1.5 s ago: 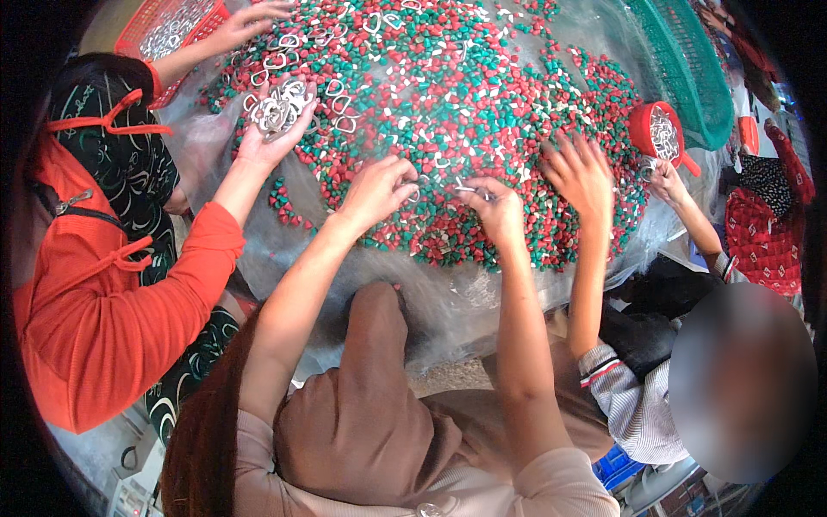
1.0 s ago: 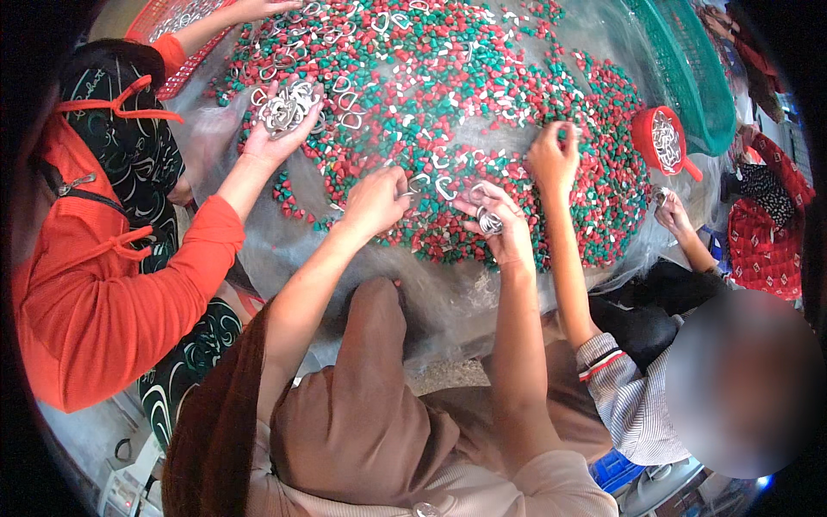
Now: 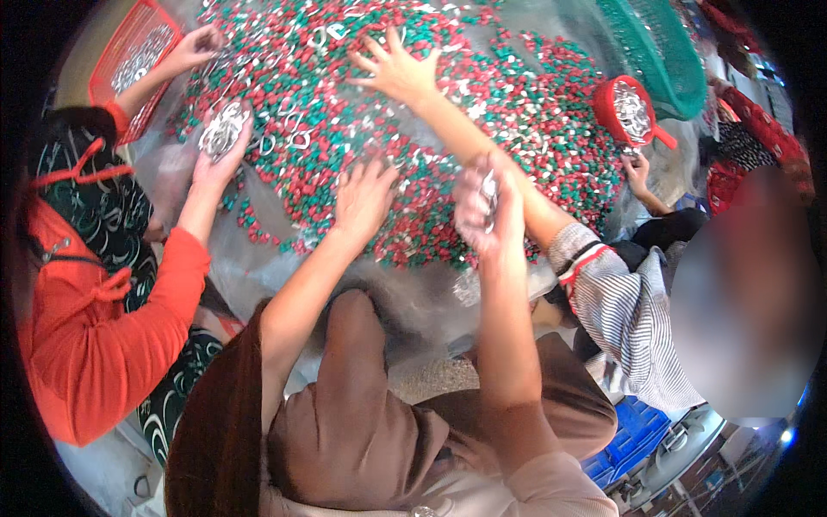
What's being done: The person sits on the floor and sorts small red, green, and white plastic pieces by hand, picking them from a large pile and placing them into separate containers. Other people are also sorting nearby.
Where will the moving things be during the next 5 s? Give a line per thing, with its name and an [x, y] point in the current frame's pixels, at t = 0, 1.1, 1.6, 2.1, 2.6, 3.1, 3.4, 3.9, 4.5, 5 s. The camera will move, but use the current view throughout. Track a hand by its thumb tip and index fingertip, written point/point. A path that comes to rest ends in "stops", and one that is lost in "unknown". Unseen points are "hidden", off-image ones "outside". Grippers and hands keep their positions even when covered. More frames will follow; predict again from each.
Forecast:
small bunch of silver D-rings: hidden hidden hidden hidden hidden hidden hidden hidden [357, 182] [377, 202]
left hand: [387, 192]/[392, 175] [422, 142]/[421, 136] [623, 304]/[626, 299] [687, 214]/[688, 216] [728, 141]/[720, 146] [396, 61]/[407, 58] [354, 144]/[355, 136] [323, 138]/[323, 135] [320, 137]/[306, 114] [307, 102]/[303, 90]
right hand: [496, 153]/[483, 161] [612, 67]/[614, 47] [638, 362]/[656, 340] unknown

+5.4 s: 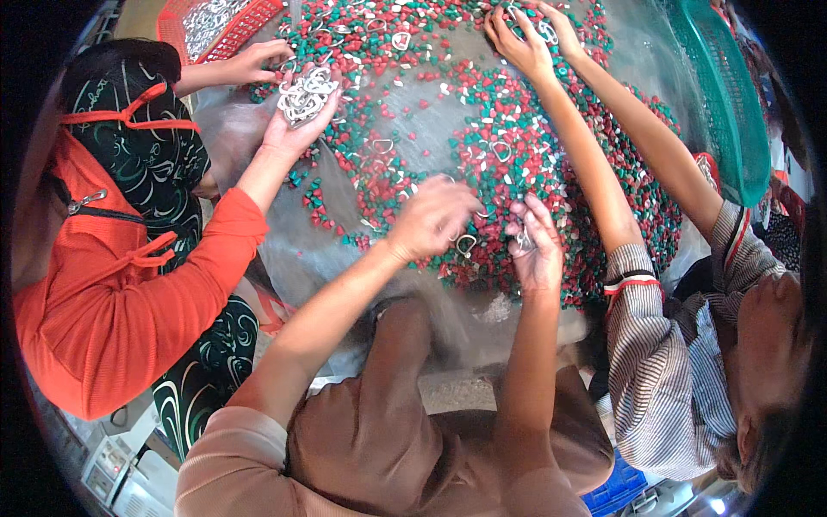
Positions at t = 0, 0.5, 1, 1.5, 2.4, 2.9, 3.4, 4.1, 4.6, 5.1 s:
small bunch of silver D-rings: [523, 239] hidden hidden hidden hidden [477, 231] [514, 238] [490, 224] hidden hidden
handful of silver D-rings: hidden hidden hidden hidden hidden [432, 217] [423, 228] [435, 214] [419, 183] [397, 181]
left hand: [460, 210]/[470, 200] [433, 180]/[432, 167] [372, 163]/[376, 155] [384, 154]/[378, 145] [451, 231]/[441, 218] [430, 185]/[439, 192] [442, 206]/[458, 197] [430, 174]/[452, 188] [425, 145]/[432, 156] [409, 150]/[414, 161]
right hand: [531, 213]/[524, 197] [501, 202]/[508, 181] [509, 154]/[515, 146] [489, 208]/[490, 196] [497, 203]/[503, 197] [459, 229]/[468, 213] [496, 232]/[504, 227] [473, 209]/[478, 201] [728, 68]/[712, 64] [349, 36]/[341, 8]

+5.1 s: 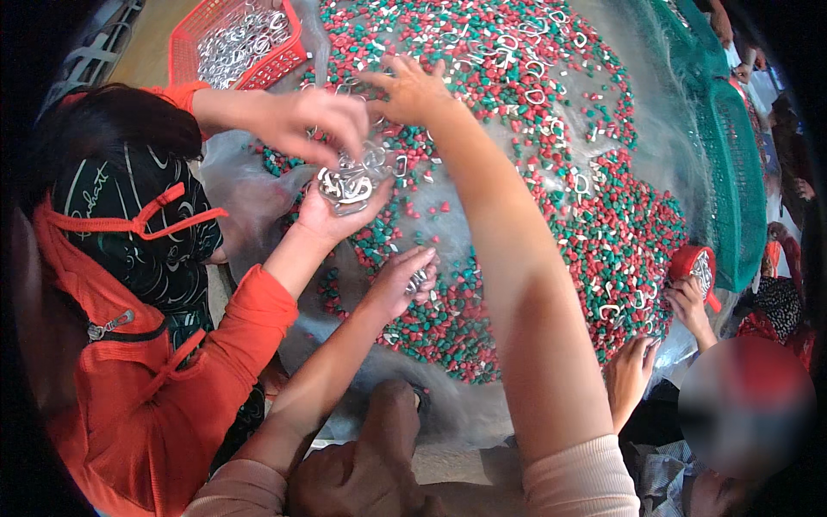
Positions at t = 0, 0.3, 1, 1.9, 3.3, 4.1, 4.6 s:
handful of silver D-rings: [415, 280] [402, 282] [416, 268] [410, 294] [448, 288] [431, 291] [439, 288]
left hand: [429, 251]/[432, 261] [415, 252]/[416, 263] [438, 270]/[436, 259] [423, 281]/[433, 268] [449, 256]/[467, 257] [426, 258]/[437, 269] [431, 254]/[451, 254]
right hand: [375, 110]/[369, 75] [419, 181]/[408, 157] [511, 280]/[522, 257] [551, 219]/[552, 216] [456, 294]/[464, 275] [548, 249]/[549, 239] [476, 285]/[483, 265]

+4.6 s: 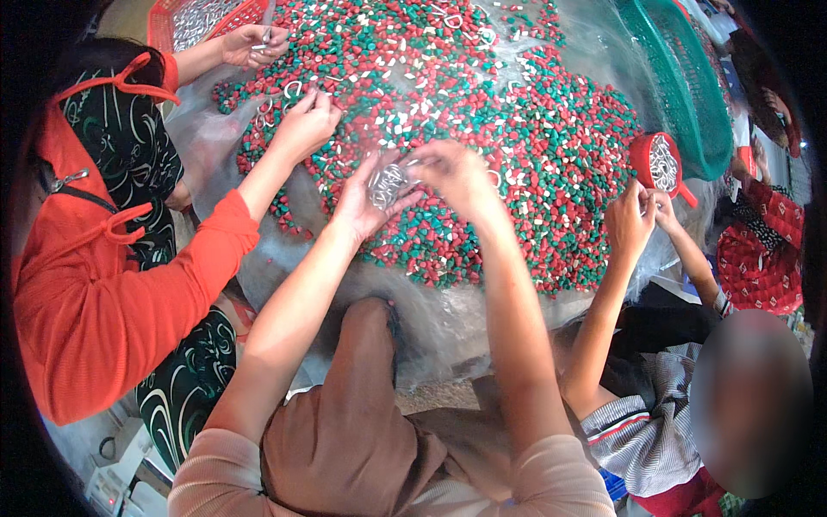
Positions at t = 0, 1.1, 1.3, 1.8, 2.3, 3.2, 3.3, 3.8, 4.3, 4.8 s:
handful of silver D-rings: [388, 186] [401, 187] [402, 187] [376, 194] [390, 193] [366, 211] [369, 213] [377, 211] [365, 212] [400, 171]
left hand: [374, 152]/[396, 154] [395, 153]/[417, 156] [394, 154]/[414, 157] [365, 158]/[383, 163] [377, 157]/[392, 161] [351, 178]/[370, 178] [356, 178]/[375, 179] [366, 178]/[383, 181] [356, 178]/[370, 182] [385, 138]/[403, 138]
right hand: [420, 169]/[425, 152] [474, 191]/[486, 183] [511, 95]/[526, 84] [498, 102]/[502, 94] [512, 105]/[513, 92] [491, 112]/[507, 97] [503, 107]/[513, 95] [508, 130]/[512, 113] [776, 189]/[791, 177] [599, 126]/[593, 113]

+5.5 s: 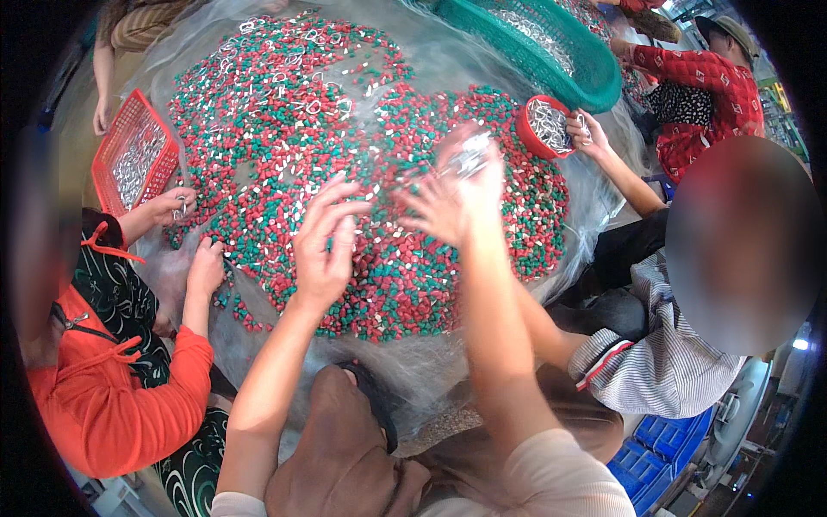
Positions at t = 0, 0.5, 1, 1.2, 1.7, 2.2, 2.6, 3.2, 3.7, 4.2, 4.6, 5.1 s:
bunch of silver D-rings: hidden hidden hidden hidden hidden hidden hidden hidden hidden hidden [391, 240] [443, 248]
handful of colored pieces and rings: hidden hidden hidden hidden hidden [303, 94] [329, 157] hidden hidden hidden hidden hidden
left hand: [354, 218]/[370, 206] [296, 239]/[311, 234] [313, 226]/[325, 224] [292, 197]/[297, 193] [261, 98]/[250, 93] [292, 95]/[289, 87] [311, 156]/[319, 148] [330, 209]/[331, 197] [321, 264]/[319, 253] [311, 230]/[311, 223] [320, 223]/[318, 216] [292, 212]/[307, 204]
right hand: [489, 138]/[483, 128] [553, 101]/[558, 105] [541, 109]/[546, 98] [450, 99]/[449, 81] [324, 97]/[342, 75] [308, 92]/[316, 81] [340, 141]/[332, 141] [380, 227]/[376, 216] [431, 248]/[427, 255] [385, 237]/[392, 225] [396, 234]/[395, 232] [451, 226]/[429, 223]

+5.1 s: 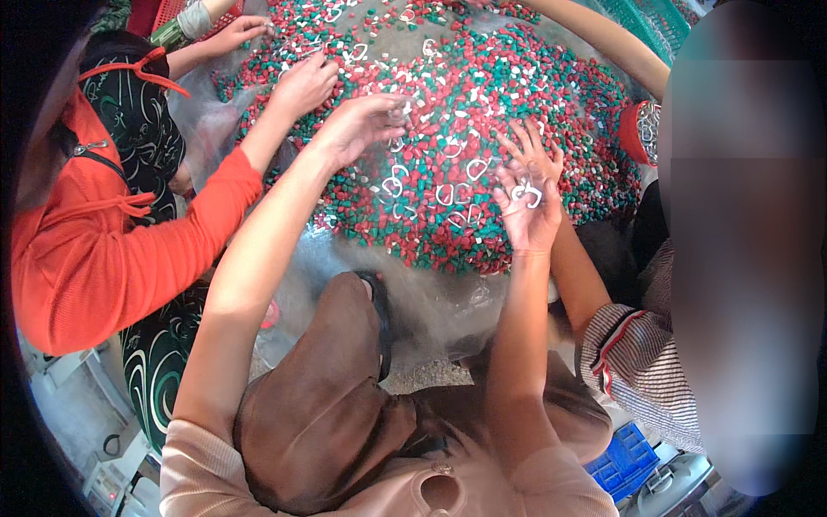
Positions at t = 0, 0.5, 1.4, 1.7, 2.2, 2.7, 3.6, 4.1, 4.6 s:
bunch of silver D-rings: [525, 194] [484, 198] [481, 189] [454, 170] [421, 130] [628, 118] hidden hidden hidden
left hand: [389, 100]/[405, 99] [356, 105]/[378, 115] [399, 156]/[391, 144] [389, 133]/[390, 130] [399, 126]/[406, 124] [363, 132]/[377, 138] [386, 192]/[382, 177] [389, 206]/[391, 180] [376, 161]/[376, 162]
right hand: [541, 177]/[520, 166] [507, 162]/[464, 164] [498, 164]/[486, 158] [455, 143]/[444, 144] [431, 135]/[425, 141] [652, 93]/[634, 82] [423, 217]/[423, 211] [576, 144]/[578, 129] [521, 100]/[517, 81]

